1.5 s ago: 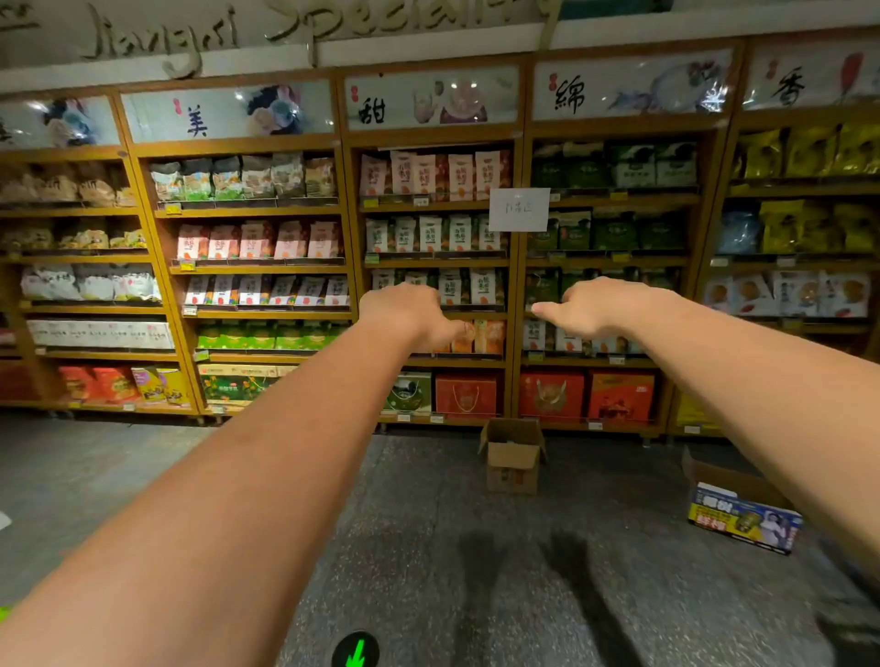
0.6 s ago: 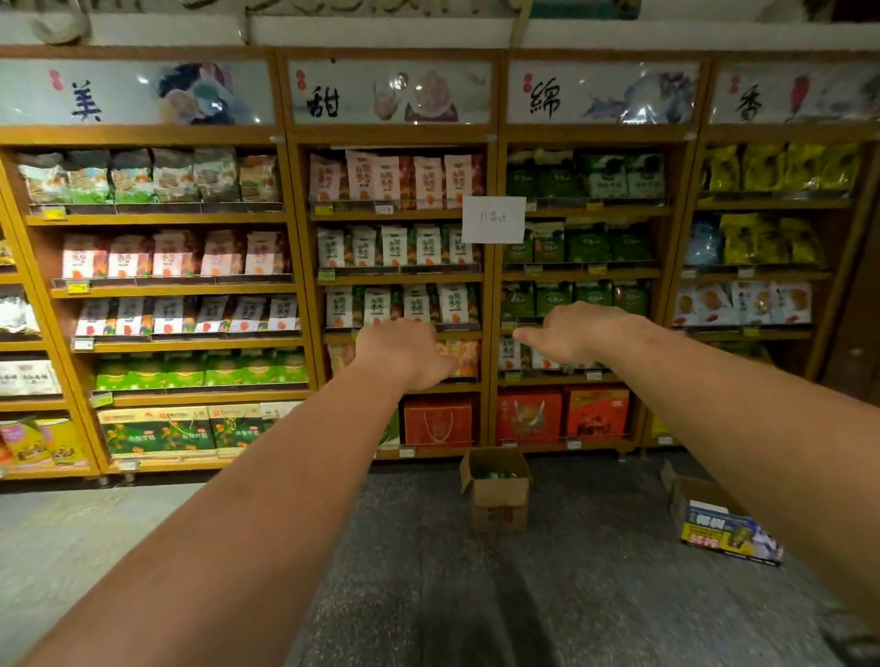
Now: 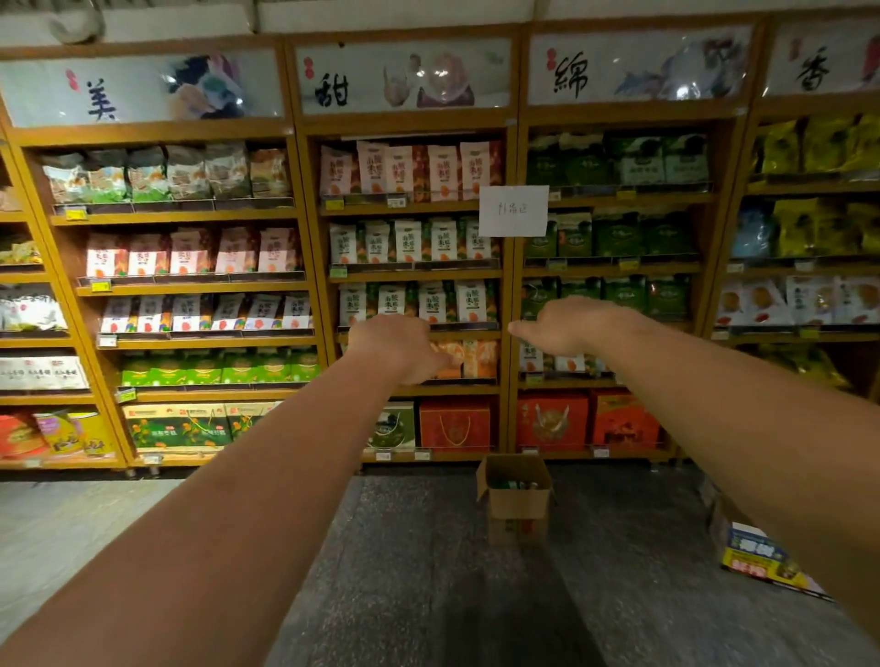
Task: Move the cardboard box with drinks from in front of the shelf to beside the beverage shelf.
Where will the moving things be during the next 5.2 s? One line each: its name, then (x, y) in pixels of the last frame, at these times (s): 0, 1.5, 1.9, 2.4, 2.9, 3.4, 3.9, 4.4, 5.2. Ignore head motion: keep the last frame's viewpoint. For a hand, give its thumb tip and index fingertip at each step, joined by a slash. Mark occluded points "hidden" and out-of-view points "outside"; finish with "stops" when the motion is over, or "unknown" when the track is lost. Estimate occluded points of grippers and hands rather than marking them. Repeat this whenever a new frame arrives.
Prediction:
left hand: (455, 352)/(421, 335) (475, 289)/(457, 282) (469, 293)/(457, 288) (491, 278)/(475, 274) (506, 279)/(493, 273) (500, 276)/(485, 272) (497, 284)/(485, 281) (516, 334)/(504, 337) (507, 391)/(498, 392)
right hand: (506, 320)/(542, 315) (502, 276)/(526, 274) (497, 278)/(518, 277) (512, 267)/(528, 269) (526, 271)/(538, 270) (515, 268)/(528, 268) (516, 275)/(531, 277) (529, 333)/(541, 341) (527, 389)/(538, 385)

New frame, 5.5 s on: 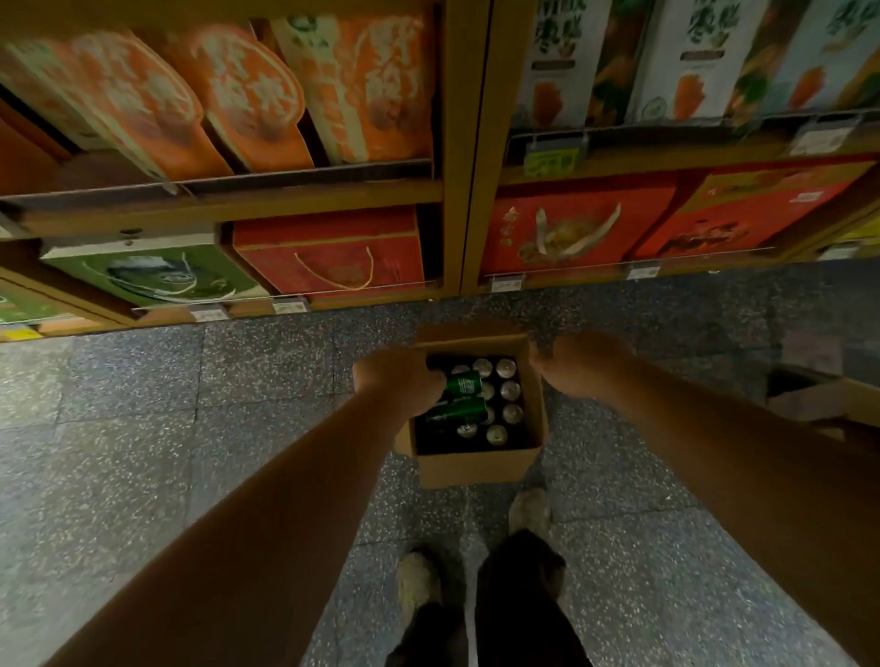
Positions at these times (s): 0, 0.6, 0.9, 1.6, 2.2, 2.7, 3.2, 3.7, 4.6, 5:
open brown cardboard box of drinks: (474, 406) (474, 406) (476, 394) (474, 398) (449, 444) (385, 596) outside outside outside outside
green Sprite can: (459, 385) (459, 385) (452, 383) (454, 392) (433, 448) (373, 600) outside outside outside outside
green Sprite can: (457, 410) (457, 410) (456, 412) (466, 415) (458, 462) (411, 606) outside outside outside outside
left hand: (440, 371)/(412, 367) (434, 395)/(405, 388) (411, 391)/(400, 403) (401, 413)/(398, 422) (372, 509)/(379, 520) outside outside outside outside outside
right hand: (528, 353)/(567, 379) (529, 385)/(545, 386) (529, 376)/(543, 386) (533, 377)/(547, 385) (494, 383)/(506, 377) (407, 505)/(420, 487) outside/(309, 665) outside outside outside

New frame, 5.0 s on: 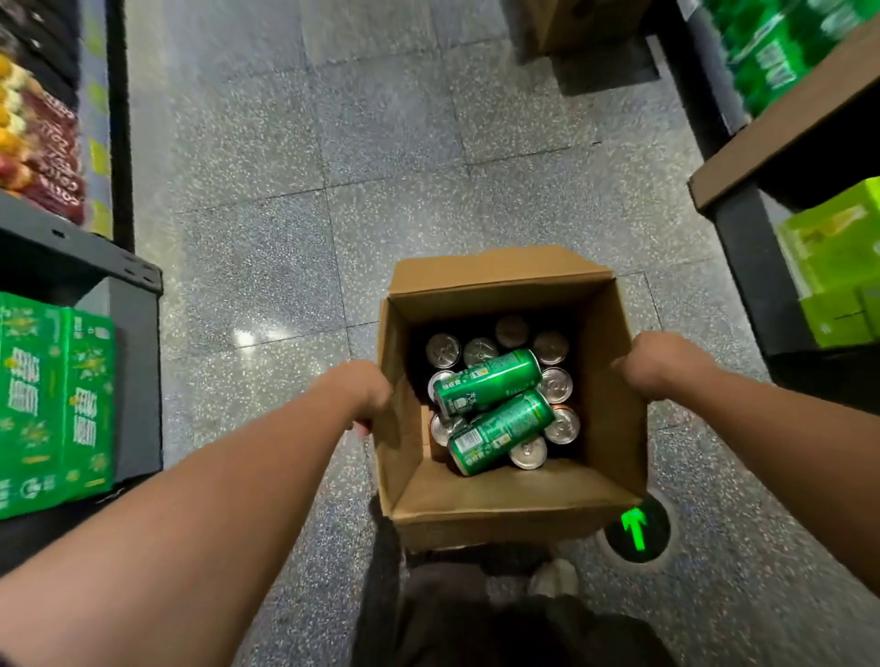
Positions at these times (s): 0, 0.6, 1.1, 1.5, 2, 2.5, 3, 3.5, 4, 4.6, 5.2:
open brown cardboard box of drinks: (512, 399) (484, 206) (443, 53) outside outside outside outside outside outside outside outside
green Sprite can: (488, 382) (464, 196) (424, 44) outside outside outside outside outside outside outside outside
green Sprite can: (500, 432) (478, 233) (440, 74) outside outside outside outside outside outside outside outside
left hand: (377, 397)/(373, 421) (371, 226)/(361, 240) (336, 69)/(334, 84) outside outside outside outside outside outside outside outside
right hand: (620, 367)/(632, 369) (577, 167)/(586, 177) (528, 12)/(536, 22) outside outside outside outside outside outside outside outside

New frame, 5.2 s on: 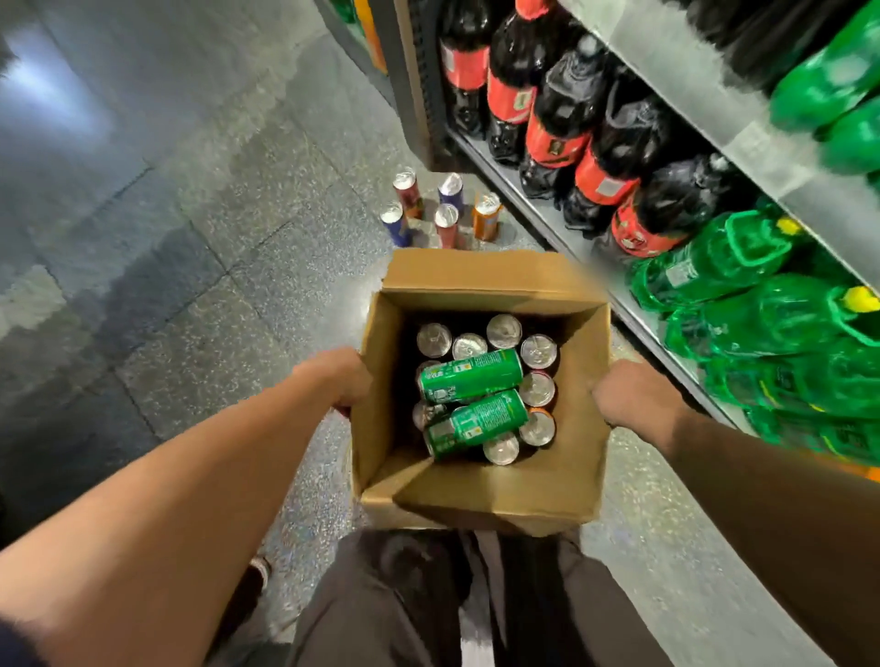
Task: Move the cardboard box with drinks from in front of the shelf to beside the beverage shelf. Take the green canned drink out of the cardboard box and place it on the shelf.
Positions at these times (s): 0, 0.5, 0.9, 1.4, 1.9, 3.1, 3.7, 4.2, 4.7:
open brown cardboard box of drinks: (483, 392) (527, 336) (523, 329) (525, 320) (531, 318) (536, 312) stops
green Sprite can: (470, 375) (522, 323) (520, 318) (520, 311) (525, 304) (528, 311) (525, 308) stops
green Sprite can: (476, 422) (511, 360) (506, 342) (505, 334) (510, 327) (503, 339) (499, 336) (506, 335) (529, 339)
left hand: (356, 391)/(357, 410) (433, 287)/(428, 291) (448, 274)/(443, 274) (450, 267)/(445, 267) (457, 264)/(452, 258) (511, 318)/(526, 287) (521, 322)/(533, 293) (519, 318)/(523, 291) (516, 320)/(524, 292)
right hand: (615, 382)/(615, 387) (639, 366)/(637, 379) (600, 377)/(605, 390) (594, 368)/(598, 380) (596, 366)/(604, 383) (513, 365)/(538, 339) (510, 361)/(529, 339) (507, 355)/(529, 338) (528, 362)/(552, 344)

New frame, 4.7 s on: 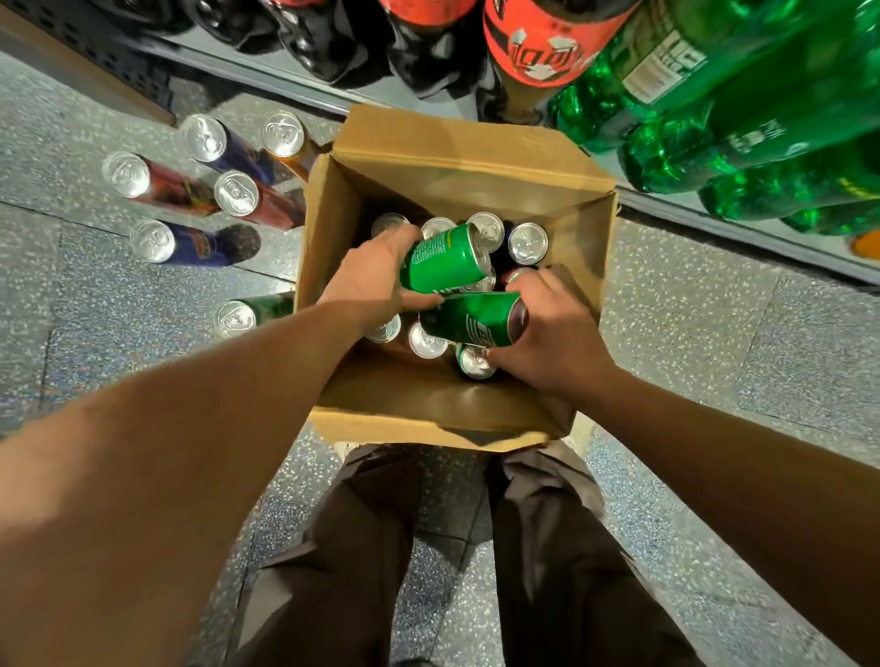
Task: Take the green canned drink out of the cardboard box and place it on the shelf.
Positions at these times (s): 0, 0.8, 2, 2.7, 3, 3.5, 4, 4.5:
green Sprite can: (437, 263) (483, 69) hidden hidden hidden hidden hidden hidden
green Sprite can: (474, 319) (685, 188) hidden hidden hidden hidden hidden hidden
left hand: (439, 298)/(423, 246) (517, 223)/(434, 58) unknown
right hand: (493, 353)/(510, 306) (661, 287)/(764, 93) unknown

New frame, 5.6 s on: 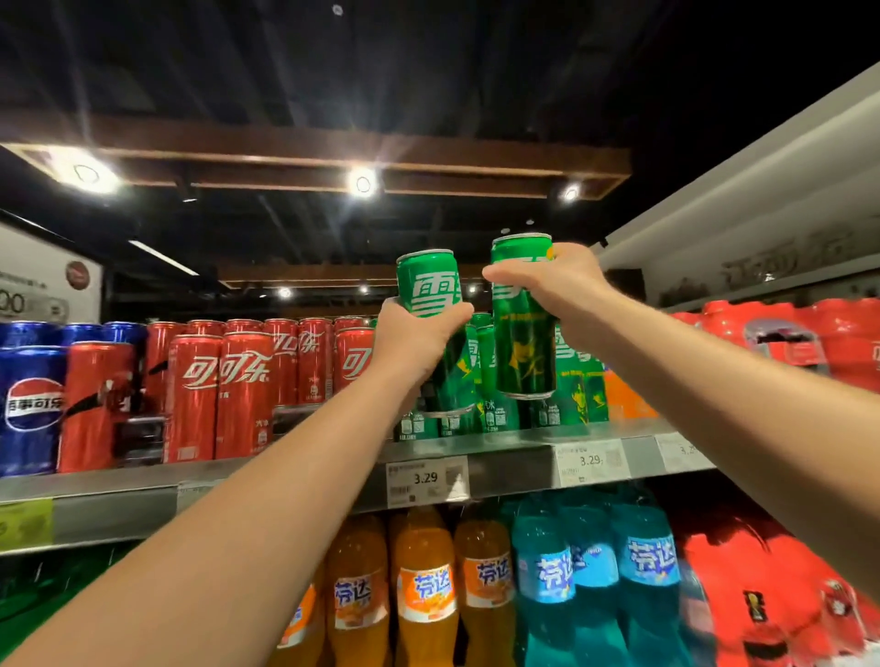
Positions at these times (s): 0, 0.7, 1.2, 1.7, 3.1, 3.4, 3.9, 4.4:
green Sprite can: (437, 333) (433, 362) (437, 371) (438, 376) (440, 377) (449, 375) (456, 375) (457, 375)
green Sprite can: (524, 316) (497, 362) (497, 374) (496, 374) (496, 376) (499, 375) stops
left hand: (472, 303)/(432, 302) (461, 337)/(422, 325) (464, 348)/(426, 340) (463, 354)/(421, 345) (465, 393)/(425, 376) (474, 393)/(435, 376) (480, 391)/(442, 374) (481, 389)/(441, 374)
right hand: (480, 269)/(500, 267) (458, 327)/(487, 311) (457, 343)/(489, 325) (460, 339)/(498, 329) (477, 403)/(520, 375) (483, 403)/(520, 380) (486, 402)/(525, 380) (490, 402)/(529, 376)

